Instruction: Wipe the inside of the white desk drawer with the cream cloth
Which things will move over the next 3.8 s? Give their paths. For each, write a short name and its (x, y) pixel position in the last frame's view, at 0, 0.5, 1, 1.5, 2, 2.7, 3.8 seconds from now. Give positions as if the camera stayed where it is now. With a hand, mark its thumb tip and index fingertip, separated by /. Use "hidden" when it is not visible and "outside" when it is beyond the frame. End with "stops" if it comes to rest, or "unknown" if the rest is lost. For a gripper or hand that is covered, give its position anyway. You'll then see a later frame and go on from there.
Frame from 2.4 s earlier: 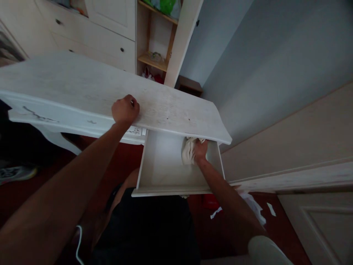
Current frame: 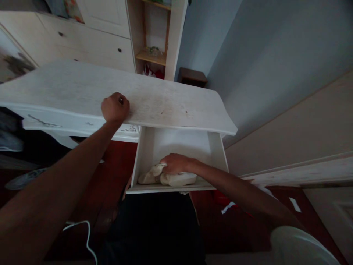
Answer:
cream cloth: (167, 175) (165, 181) (200, 174) (241, 169) (253, 164) (264, 169) (291, 190)
right hand: (165, 171)/(162, 170) (155, 177)/(152, 182) (200, 168)/(188, 170) (255, 167)/(243, 154) (267, 161)/(264, 151) (283, 167)/(282, 155) (314, 198)/(317, 185)

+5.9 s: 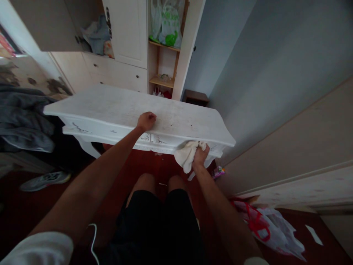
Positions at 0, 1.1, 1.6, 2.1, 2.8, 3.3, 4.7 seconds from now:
cream cloth: (188, 155) (175, 160) (218, 160) (179, 156) (159, 154) (187, 160) (192, 121)
right hand: (197, 145)/(201, 140) (179, 157)/(173, 148) (225, 152)/(223, 148) (192, 147)/(196, 141) (152, 148)/(148, 143) (187, 157)/(181, 150) (197, 123)/(195, 118)

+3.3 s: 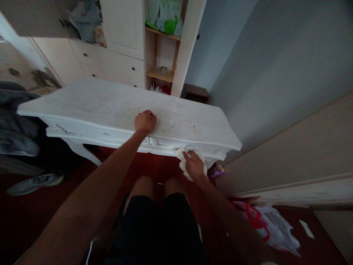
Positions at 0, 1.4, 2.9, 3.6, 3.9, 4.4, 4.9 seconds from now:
cream cloth: (189, 163) (195, 120) (205, 124) stops
right hand: (189, 161)/(183, 152) (200, 123)/(198, 117) (235, 124)/(234, 131) stops

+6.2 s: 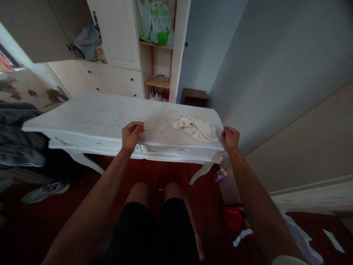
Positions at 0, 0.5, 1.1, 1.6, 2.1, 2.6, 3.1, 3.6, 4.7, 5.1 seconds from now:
cream cloth: (195, 127) (195, 127) (195, 127) (195, 127) (195, 127) (195, 127) (195, 127) (195, 127) (184, 127) (201, 165)
white desk drawer: (180, 152) (180, 152) (180, 152) (180, 153) (178, 164) (179, 176) (181, 175) (176, 179) stops
left hand: (142, 126)/(143, 127) (184, 180)/(181, 160) (179, 151)/(186, 156) (179, 151)/(185, 153) (181, 176)/(187, 180) (183, 203)/(185, 209) (183, 200)/(186, 211) (141, 149)/(147, 152) (140, 121)/(142, 122) (141, 121)/(143, 122)
right hand: (225, 126)/(223, 134) (224, 125)/(223, 134) (224, 127)/(222, 134) (223, 127)/(221, 134) (223, 127)/(221, 134) (223, 128)/(221, 134) (223, 128)/(220, 135) (211, 124)/(214, 128) (188, 131)/(187, 123) (201, 166)/(203, 159)

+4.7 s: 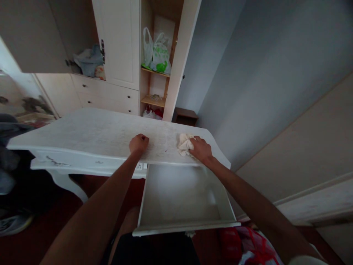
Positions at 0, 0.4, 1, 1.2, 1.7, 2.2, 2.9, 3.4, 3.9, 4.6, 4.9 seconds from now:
cream cloth: (187, 145) (204, 182) (180, 172) (160, 172) (159, 206) (195, 206) (198, 174) (180, 173) (160, 195) (205, 204) (220, 176)
right hand: (191, 150)/(189, 141) (204, 183)/(205, 176) (172, 169)/(177, 165) (150, 175)/(152, 166) (155, 218)/(152, 209) (198, 217)/(188, 213) (200, 172)/(195, 165) (178, 167)/(179, 163) (155, 205)/(150, 199) (213, 211)/(203, 202) (229, 182)/(221, 170)

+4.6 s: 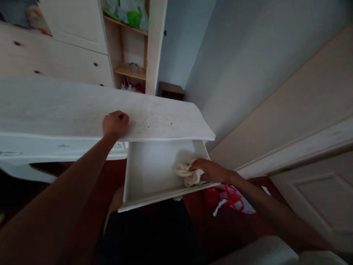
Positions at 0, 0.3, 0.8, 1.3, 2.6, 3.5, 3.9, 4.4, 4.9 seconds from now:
cream cloth: (190, 173) (206, 148) (213, 182) (141, 199) (185, 119) (184, 127) (183, 127) (173, 102) (167, 118)
right hand: (198, 178)/(188, 172) (213, 152)/(206, 142) (219, 187)/(207, 178) (131, 212)/(120, 205) (189, 111)/(185, 99) (185, 128)/(181, 115) (185, 126)/(181, 117) (177, 110)/(175, 98) (171, 128)/(167, 110)

